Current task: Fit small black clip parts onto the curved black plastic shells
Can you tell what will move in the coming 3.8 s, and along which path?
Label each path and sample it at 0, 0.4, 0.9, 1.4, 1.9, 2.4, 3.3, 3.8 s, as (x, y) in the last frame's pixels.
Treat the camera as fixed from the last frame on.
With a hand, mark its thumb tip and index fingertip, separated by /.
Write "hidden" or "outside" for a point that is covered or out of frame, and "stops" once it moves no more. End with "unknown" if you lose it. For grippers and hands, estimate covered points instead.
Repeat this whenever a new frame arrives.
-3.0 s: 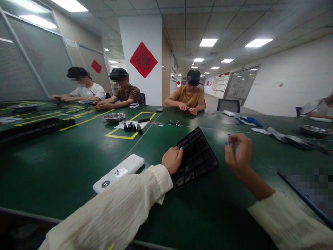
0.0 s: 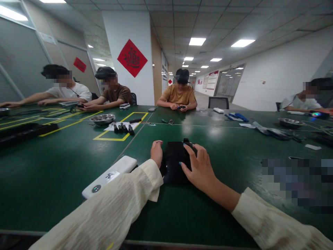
curved glossy black plastic shell: (178, 162) (186, 159) (181, 154) (182, 153) (187, 153) (190, 152) (233, 145) (246, 146)
small black clip mount: (188, 145) (187, 148) (180, 142) (180, 141) (187, 142) (191, 141) (235, 135) (247, 136)
left hand: (159, 144)/(162, 142) (161, 143)/(165, 143) (167, 141)/(170, 145) (173, 147)/(175, 151) (172, 148)/(173, 152) (176, 150)/(177, 154) (177, 151)/(177, 157) (179, 154)/(179, 159)
right hand: (184, 162)/(184, 146) (171, 179)/(168, 165) (166, 171)/(162, 162) (162, 176)/(163, 161) (168, 170)/(171, 153) (169, 165)/(173, 152) (219, 144)/(221, 142) (232, 146)/(230, 144)

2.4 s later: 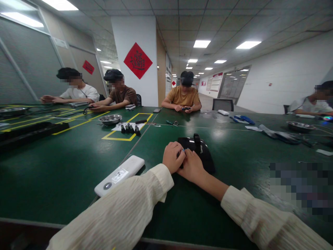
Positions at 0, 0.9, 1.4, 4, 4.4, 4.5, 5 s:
curved glossy black plastic shell: (196, 153) (240, 147) (253, 149) (261, 150) stops
small black clip mount: (197, 142) (242, 138) (255, 139) (268, 138) (268, 134) (259, 132) (189, 144)
left hand: (183, 151)/(184, 155) (184, 152)/(184, 157) (186, 154)/(185, 160) (189, 158)/(188, 164) (184, 152)/(183, 159) (181, 148)/(181, 156) (175, 146)/(175, 142)
right hand: (175, 166)/(179, 153) (225, 146)/(227, 144) (238, 148)/(236, 146) (263, 146)/(261, 142) (262, 139)/(261, 135) (253, 138)/(251, 135) (194, 154)/(188, 147)

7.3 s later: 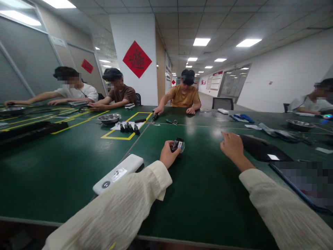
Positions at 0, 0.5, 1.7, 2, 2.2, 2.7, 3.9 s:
curved glossy black plastic shell: (263, 149) (261, 147) (273, 142) (280, 143) (287, 134) (219, 125) (194, 147)
small black clip mount: (178, 146) (179, 147) (181, 149) (181, 149) (181, 149) (172, 144) (169, 141)
left hand: (179, 149)/(174, 143) (181, 151)/(176, 144) (183, 152)/(179, 147) (182, 152)/(179, 147) (182, 152)/(179, 147) (173, 147)/(169, 143) (167, 141)/(164, 138)
right hand: (224, 141)/(222, 133) (248, 145)/(259, 144) (257, 143)/(255, 140) (263, 144)/(260, 139) (265, 139)/(268, 131) (225, 141)/(214, 135) (225, 139)/(226, 138)

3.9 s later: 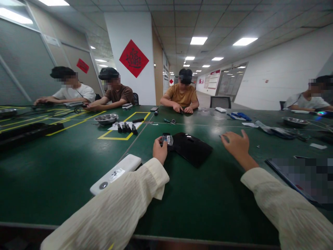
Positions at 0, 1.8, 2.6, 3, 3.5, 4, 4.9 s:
small black clip mount: (167, 140) (170, 143) (172, 144) (179, 144) (186, 150) stops
left hand: (165, 141)/(162, 137) (171, 145)/(165, 140) (168, 145)/(161, 139) (174, 144)/(169, 140) (182, 147)/(177, 140) (179, 144)/(177, 140) (178, 145)/(177, 141)
right hand: (222, 137)/(223, 136) (251, 143)/(252, 145) (186, 171)/(176, 163) (190, 162)/(181, 150) (190, 164)/(182, 150) stops

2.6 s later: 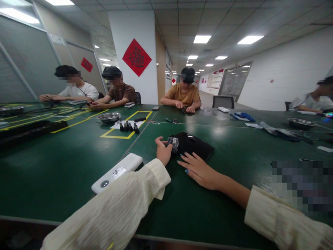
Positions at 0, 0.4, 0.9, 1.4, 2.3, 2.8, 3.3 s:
small black clip mount: (173, 144) (181, 144) (188, 150) (187, 153) (187, 152) (192, 150) (203, 135)
left hand: (170, 145)/(163, 139) (176, 144)/(171, 140) (184, 147)/(179, 140) (180, 144)/(178, 140) (180, 145)/(179, 141) (181, 144)/(179, 139) (192, 164)/(187, 161)
right hand: (187, 172)/(178, 163) (192, 163)/(183, 151) (191, 164)/(184, 150) (192, 165)/(186, 149) (194, 165)/(186, 151) (196, 155)/(191, 145) (203, 138)/(203, 133)

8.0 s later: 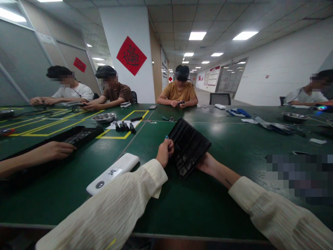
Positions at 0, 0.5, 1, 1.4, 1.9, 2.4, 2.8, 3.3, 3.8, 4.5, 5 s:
curved glossy black plastic shell: (188, 147) (188, 148) (188, 147) (187, 148) (184, 148) (181, 147) (178, 147) (179, 148) (185, 148) stops
small black clip mount: hidden hidden hidden hidden hidden (193, 157) (190, 149) (192, 148) hidden hidden (196, 149)
left hand: (168, 135)/(169, 149) (178, 139)/(172, 148) (168, 137)/(167, 147) (167, 142)/(168, 146) (171, 140)/(172, 151) (170, 141)/(172, 151) (171, 141)/(172, 148) (173, 142)/(175, 148) (173, 146)/(176, 147) (174, 145)/(175, 155) (174, 145)/(173, 147)
right hand: (191, 150)/(187, 149) (192, 150)/(188, 149) (191, 150)/(188, 150) (192, 151)/(188, 151) (190, 149)/(191, 154) (191, 148)/(190, 154) (193, 146)/(187, 153) stops

